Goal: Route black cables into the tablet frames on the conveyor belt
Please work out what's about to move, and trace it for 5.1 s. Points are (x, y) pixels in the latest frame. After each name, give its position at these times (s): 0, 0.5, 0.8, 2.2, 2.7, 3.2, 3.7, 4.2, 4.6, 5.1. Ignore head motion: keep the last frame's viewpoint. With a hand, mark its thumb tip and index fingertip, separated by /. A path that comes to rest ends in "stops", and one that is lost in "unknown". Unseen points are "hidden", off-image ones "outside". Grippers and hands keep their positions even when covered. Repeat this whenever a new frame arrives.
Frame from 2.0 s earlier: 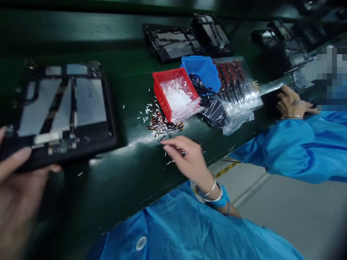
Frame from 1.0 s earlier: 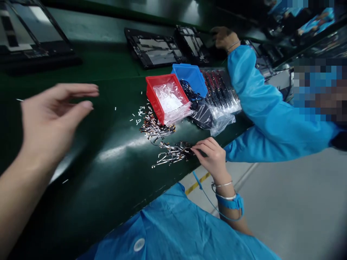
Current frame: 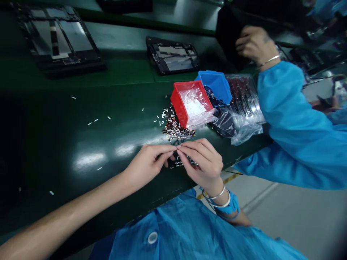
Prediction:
black tablet frame with silver panel: (173, 56) (173, 56) (173, 56) (160, 53) (156, 52) (108, 129) (135, 149) stops
thin black cable: (177, 148) (172, 146) (172, 146) (187, 133) (208, 124) (203, 122) (114, 154) (112, 156) (114, 153) (115, 153)
left hand: (172, 153)/(180, 157) (175, 148)/(178, 155) (168, 149)/(179, 152) (148, 68)/(126, 54) (144, 52)/(135, 51) (118, 164)/(116, 163) (113, 209)/(123, 201) (99, 181)/(107, 165) (98, 178)/(107, 165) (102, 179)/(109, 165)
right hand: (179, 151)/(175, 153) (176, 148)/(172, 149) (175, 148)/(169, 150) (192, 129)/(189, 128) (207, 122)/(209, 119) (207, 119)/(211, 118) (114, 160)/(116, 152) (113, 152)/(112, 151) (114, 148)/(116, 147) (116, 146)/(116, 146)

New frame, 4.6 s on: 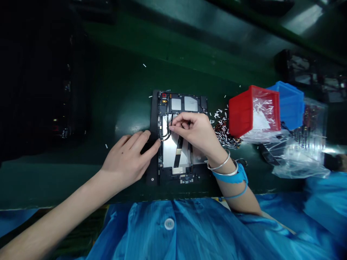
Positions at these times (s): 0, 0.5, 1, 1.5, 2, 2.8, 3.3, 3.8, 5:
black tablet frame with silver panel: (180, 137) (180, 137) (180, 137) (180, 137) (180, 137) (195, 134) (207, 94) (233, 9) (233, 9)
right hand: (169, 128)/(171, 128) (169, 127)/(170, 127) (182, 132)/(176, 128) (173, 139)/(170, 129) (185, 129)/(181, 116) (220, 158)/(213, 141) (253, 176)/(249, 175) (271, 185)/(263, 184) (240, 163)/(236, 161)

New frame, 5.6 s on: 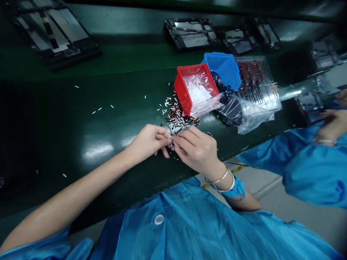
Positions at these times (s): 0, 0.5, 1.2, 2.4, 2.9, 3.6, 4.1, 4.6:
black tablet frame with silver panel: (192, 34) (192, 34) (192, 34) (192, 34) (192, 34) (192, 34) (159, 28) (130, 42)
thin black cable: (172, 137) (173, 135) (178, 133) (182, 118) (171, 127) (172, 117) (185, 104) (197, 107)
left hand: (172, 141)/(171, 144) (174, 141)/(170, 145) (183, 145)/(180, 144) (172, 132)/(176, 133) (172, 130)/(177, 132) (173, 123)/(174, 130) (139, 31)/(130, 30) (106, 61)/(105, 59)
right hand: (176, 139)/(175, 143) (176, 136)/(176, 140) (184, 131)/(181, 134) (189, 119)/(184, 121) (173, 129)/(169, 130) (179, 115)/(173, 116) (194, 109)/(189, 102) (199, 105)/(196, 106)

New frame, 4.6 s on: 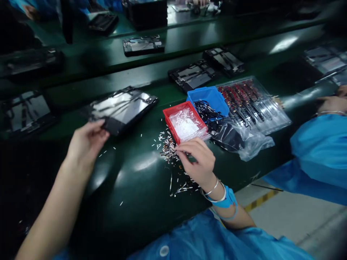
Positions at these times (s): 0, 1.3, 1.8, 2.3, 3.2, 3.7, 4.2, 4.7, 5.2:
black tablet frame with silver panel: (120, 108) (121, 182) (121, 182) (121, 182) (125, 182) (101, 143) (86, 109) stops
thin black cable: (173, 152) (111, 186) (114, 184) (114, 184) (110, 184) (110, 184) hidden hidden hidden
thin black cable: hidden hidden hidden hidden hidden hidden (164, 173) (153, 171) (152, 175)
left hand: (106, 122)/(104, 123) (99, 214)/(109, 197) (116, 211)/(116, 191) (116, 211)/(119, 191) (110, 217)/(101, 197) (93, 162)/(81, 146) (89, 130)/(79, 112) (154, 185)/(158, 183) (149, 181)/(158, 179)
right hand: (178, 148)/(173, 151) (111, 179)/(112, 180) (116, 175)/(116, 176) (117, 174)/(116, 175) (151, 187)/(157, 172) (182, 165)/(179, 164) (168, 179)/(170, 182) (154, 175)/(155, 177) (157, 174)/(151, 177)

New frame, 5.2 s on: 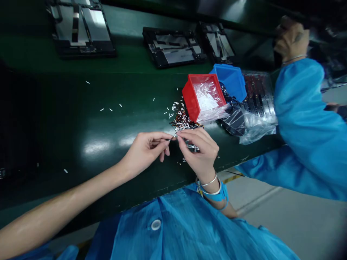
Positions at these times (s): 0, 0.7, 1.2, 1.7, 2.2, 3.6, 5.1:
black tablet frame with silver panel: (175, 48) (175, 48) (175, 48) (175, 48) (175, 48) hidden (150, 138)
thin black cable: (173, 137) (172, 138) (169, 137) (166, 135) (168, 130) (187, 119) (129, 143)
left hand: (170, 143)/(177, 143) (164, 142)/(175, 146) (163, 143)/(174, 144) (166, 140)/(170, 144) (163, 139)/(169, 140) unknown
right hand: (180, 137)/(174, 138) (173, 139)/(169, 143) (172, 138)/(167, 140) (167, 138)/(164, 140) (182, 129)/(177, 130) (193, 120)/(189, 123) (128, 139)/(128, 138)

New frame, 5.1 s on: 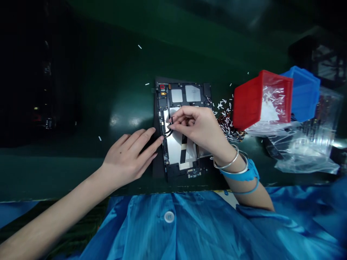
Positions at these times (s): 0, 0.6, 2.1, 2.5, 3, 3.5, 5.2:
thin black cable: (170, 130) (170, 128) (171, 119) (170, 118) (170, 117) (170, 118) hidden
left hand: (152, 153)/(163, 138) (160, 153)/(168, 135) (168, 152)/(173, 131) (168, 153)/(175, 131) (168, 153)/(174, 131) (169, 153)/(174, 132) (207, 66)/(210, 40)
right hand: (170, 126)/(171, 125) (172, 124)/(172, 125) (170, 107)/(170, 106) (171, 106)/(172, 104) (171, 107)/(172, 109) (171, 107)/(171, 110) (262, 159)/(261, 161)

